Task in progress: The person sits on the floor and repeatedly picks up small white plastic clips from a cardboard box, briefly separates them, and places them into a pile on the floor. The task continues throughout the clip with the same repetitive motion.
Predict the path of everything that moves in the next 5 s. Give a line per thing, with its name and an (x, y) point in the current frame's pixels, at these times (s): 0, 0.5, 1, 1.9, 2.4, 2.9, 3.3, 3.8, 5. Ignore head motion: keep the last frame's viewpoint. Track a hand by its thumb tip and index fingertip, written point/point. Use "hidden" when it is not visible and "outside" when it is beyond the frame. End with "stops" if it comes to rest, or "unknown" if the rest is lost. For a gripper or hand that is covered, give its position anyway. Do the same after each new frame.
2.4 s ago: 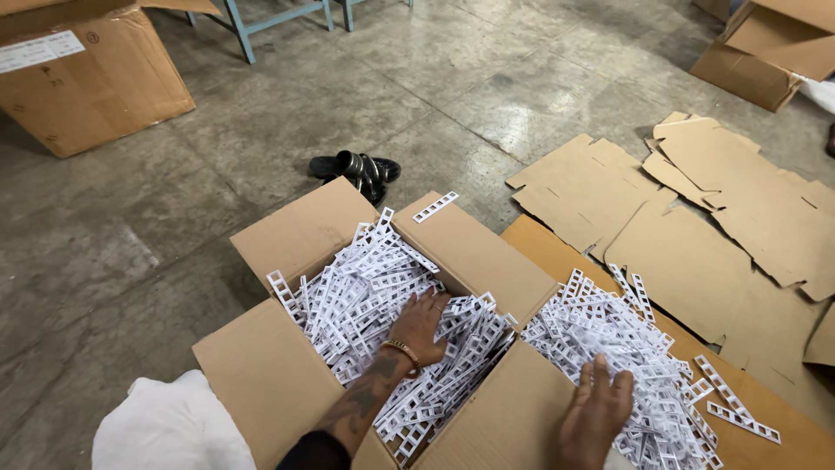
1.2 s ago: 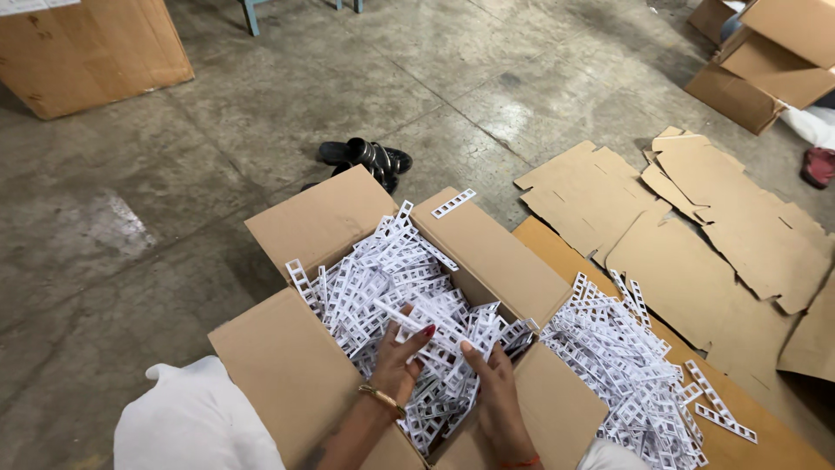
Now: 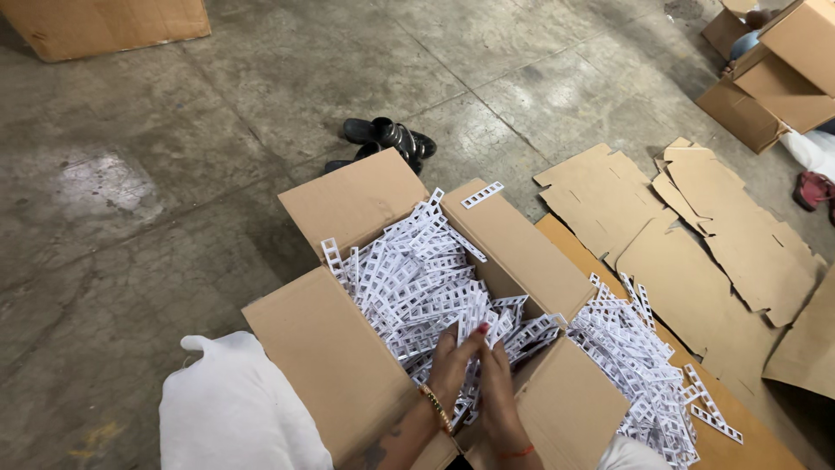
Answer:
bunch of white plastic clips: (472, 326) (475, 327) (468, 339) (450, 346) (457, 347) (448, 345) (451, 348) (464, 351) (451, 348)
white plastic clip strip: hidden hidden hidden (511, 358) (531, 374) (505, 376) (579, 366) hidden hidden
left hand: (482, 332)/(482, 329) (487, 339)/(488, 327) (487, 347)/(486, 330) (475, 342)/(422, 344) (469, 341)/(428, 335) (476, 354)/(426, 346) (474, 343)/(436, 342) (481, 345)/(469, 332) (473, 345)/(445, 336)
right hand: (484, 342)/(475, 334) (483, 340)/(486, 322) (479, 349)/(490, 323) (508, 346)/(502, 333) (532, 349)/(525, 340) (505, 359)/(496, 355) (596, 351)/(583, 345) (659, 364)/(693, 361) (522, 349)/(525, 329)

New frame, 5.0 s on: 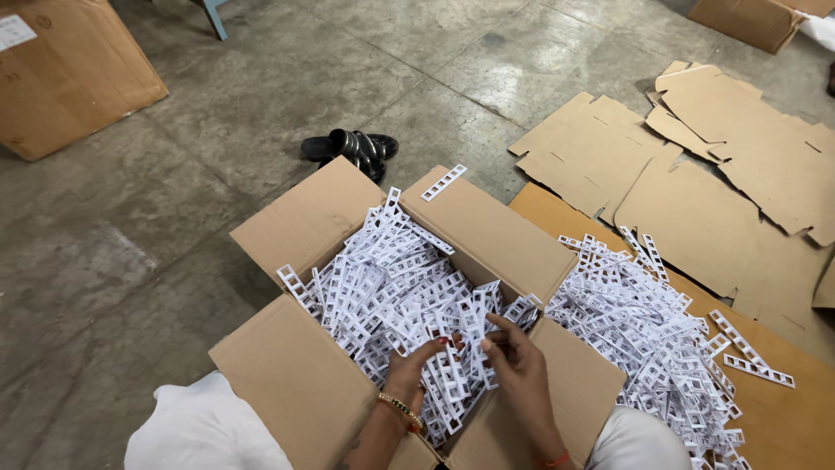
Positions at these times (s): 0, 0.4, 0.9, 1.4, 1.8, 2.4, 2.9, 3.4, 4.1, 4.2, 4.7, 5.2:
bunch of white plastic clips: (425, 350) (425, 347) (414, 340) (419, 352) (424, 353) (405, 341) (412, 339) (429, 340) (424, 344) (423, 340) (432, 347) (426, 361)
white plastic clip strip: (478, 339) (589, 320) hidden hidden hidden hidden hidden hidden hidden hidden hidden hidden
white plastic clip strip: hidden hidden hidden hidden (448, 374) (444, 358) (536, 336) (642, 325) stops
white plastic clip strip: hidden hidden hidden hidden hidden hidden hidden hidden (528, 339) (551, 338) hidden hidden
left hand: (443, 344)/(422, 339) (437, 341)/(438, 330) (437, 347)/(420, 336) (436, 338)/(436, 329) (434, 338)/(434, 329) (412, 328)/(419, 326) (430, 335)/(427, 327) (451, 356)/(445, 338) (427, 338)/(440, 327) (431, 339)/(442, 330) (445, 345)/(445, 339) (450, 360)/(457, 349)
right hand: (485, 341)/(487, 319) (604, 325)/(612, 306) (446, 365)/(461, 328) (499, 339)/(512, 315) (625, 326)/(641, 322) (443, 370)/(453, 344) (550, 335)/(546, 323) (502, 341)/(505, 324) (540, 331)/(533, 320) (565, 330)/(559, 317) (509, 340)/(507, 327) (455, 350)/(468, 344)

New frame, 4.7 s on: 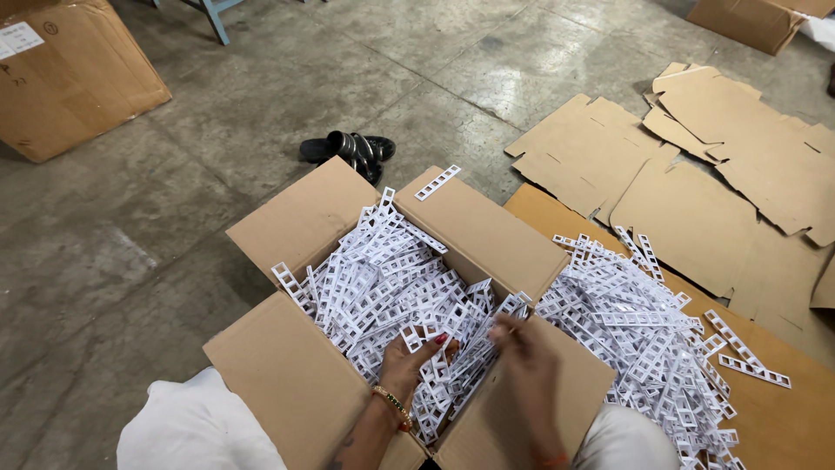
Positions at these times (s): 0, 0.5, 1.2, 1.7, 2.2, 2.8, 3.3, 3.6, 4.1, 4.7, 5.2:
bunch of white plastic clips: (428, 342) (422, 356) (408, 363) hidden hidden hidden hidden hidden hidden hidden hidden
white plastic clip strip: (451, 329) (459, 329) (523, 332) (632, 316) (632, 316) (632, 316) hidden hidden hidden hidden hidden
white plastic clip strip: hidden hidden hidden (415, 366) (532, 317) hidden hidden hidden hidden hidden hidden
left hand: (441, 340)/(440, 334) (445, 355)/(452, 344) (415, 332)/(422, 324) (388, 319)/(409, 310) (447, 325)/(433, 306) (444, 315)/(444, 316) (449, 365)/(430, 340) (445, 363)/(420, 325) (369, 323)/(312, 272) (354, 316)/(342, 282) (371, 317)/(364, 282)
right hand: (503, 334)/(502, 322) (450, 345)/(463, 339) (545, 322)/(550, 315) (478, 341)/(478, 327) (523, 325)/(521, 315) (473, 343)/(480, 326) (616, 327)/(637, 323) (604, 328)/(647, 315) (580, 321)/(608, 309) (564, 320)/(582, 308) (573, 327)/(583, 315)

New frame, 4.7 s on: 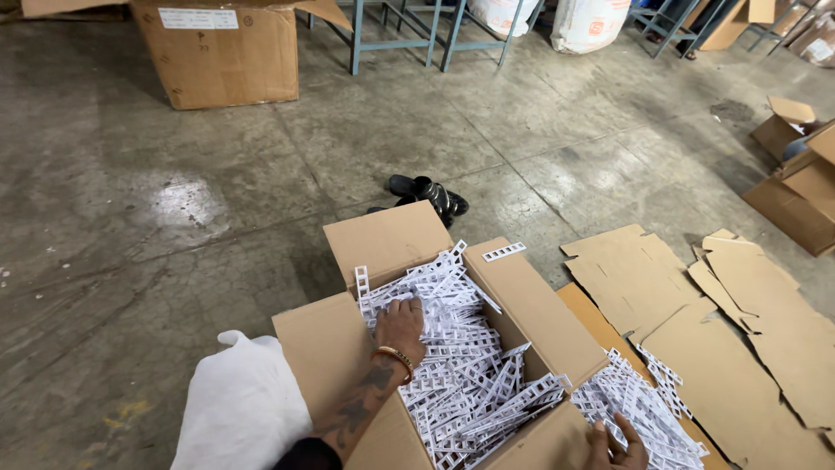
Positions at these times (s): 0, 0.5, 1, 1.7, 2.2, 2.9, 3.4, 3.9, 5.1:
bunch of white plastic clips: hidden (413, 304) (486, 343) (463, 366) (467, 364) (469, 375) (470, 378) (468, 372) (464, 364)
white plastic clip strip: hidden hidden hidden hidden (501, 378) (535, 378) hidden hidden hidden
left hand: (413, 341)/(413, 306) (429, 348)/(433, 314) (504, 350)/(501, 347) (482, 357)/(481, 351) (487, 364)/(484, 354) (487, 373)/(485, 368) (488, 381)/(485, 368) (479, 375)/(474, 360) (486, 366)/(471, 360)
right hand: (599, 422)/(619, 418) (612, 431)/(624, 424) (504, 405)/(526, 381) (503, 396)/(516, 388) (508, 389)/(508, 377) (545, 396)/(540, 382) (636, 419)/(650, 409) (492, 385)/(493, 377) (472, 399)/(486, 395)

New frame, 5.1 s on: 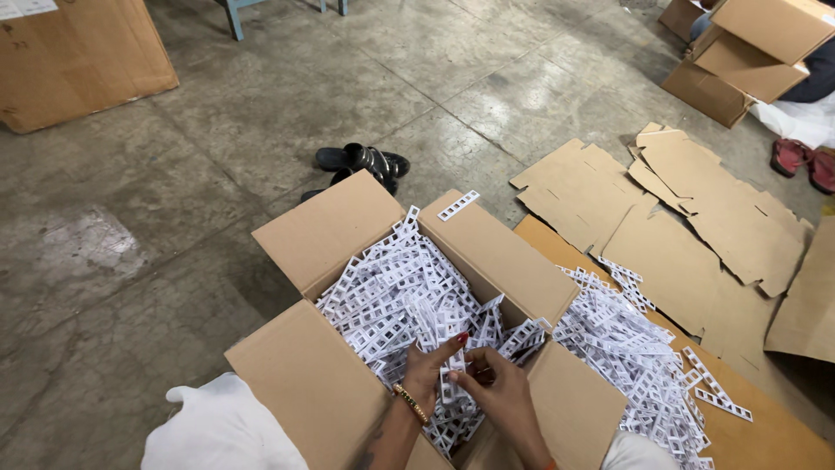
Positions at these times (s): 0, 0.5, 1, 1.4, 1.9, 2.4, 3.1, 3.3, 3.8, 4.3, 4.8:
bunch of white plastic clips: (438, 342) (433, 348) (436, 348) (444, 352) (434, 347) (446, 347) (452, 351) (446, 348) (448, 351) (444, 353) (455, 365)
white plastic clip strip: (455, 366) (502, 333) (615, 323) hidden hidden hidden hidden hidden hidden hidden hidden
white plastic clip strip: hidden hidden hidden hidden (466, 343) (504, 339) (534, 336) (583, 338) hidden hidden hidden
white plastic clip strip: hidden hidden hidden hidden hidden hidden hidden hidden hidden (479, 350) (540, 341)
left hand: (462, 340)/(444, 335) (452, 333)/(445, 327) (457, 337)/(457, 335) (447, 330)/(455, 337) (445, 336)/(446, 325) (457, 344)/(450, 327) (458, 344)/(449, 331) (450, 342)/(443, 338) (458, 349)/(433, 338) (461, 351)/(454, 334) (465, 361)/(462, 344)
right hand: (455, 376)/(468, 366) (506, 357)/(505, 343) (616, 339)/(631, 331) (487, 364)/(493, 356) (474, 363)/(475, 359) (509, 358)/(506, 348) (531, 359)/(530, 350) (582, 352)/(584, 347) (559, 360)/(562, 343) (484, 363)/(482, 351) (566, 361)/(570, 351)

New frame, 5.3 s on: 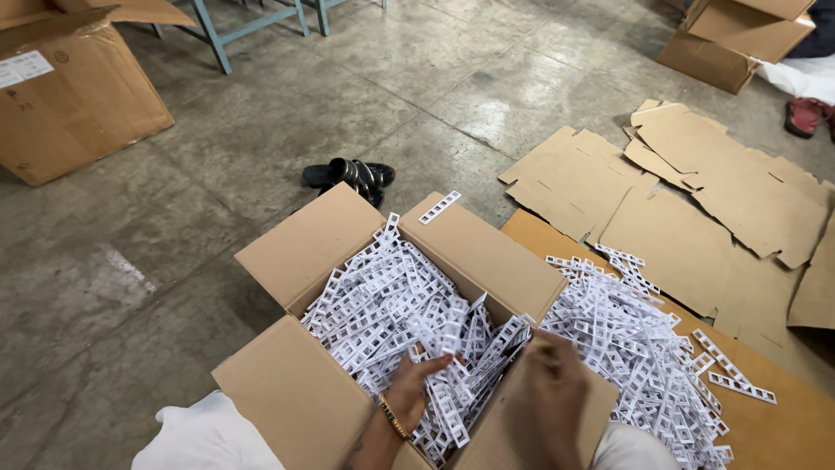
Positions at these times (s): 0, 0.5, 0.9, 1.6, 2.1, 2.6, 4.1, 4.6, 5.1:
bunch of white plastic clips: (441, 366) (438, 376) (435, 370) (433, 370) (417, 360) (389, 348) (426, 368) (439, 364) (435, 362)
white plastic clip strip: hidden (487, 350) (479, 358) (524, 356) hidden hidden hidden hidden hidden
white plastic clip strip: hidden hidden hidden hidden (442, 400) (428, 365) hidden hidden hidden
left hand: (447, 361)/(445, 351) (451, 365)/(450, 353) (453, 358)/(450, 348) (440, 347)/(436, 345) (416, 341)/(416, 336) (403, 336)/(407, 331) (439, 359)/(444, 353) (450, 357)/(456, 354) (445, 349)/(454, 349)
right hand: (533, 349)/(540, 335) (492, 347)/(489, 345) (479, 354)/(490, 341) (554, 347)/(555, 336) (563, 353)/(576, 340) (438, 394)/(446, 374) (454, 367)/(465, 355) (452, 371)/(459, 367) (453, 374)/(466, 361)

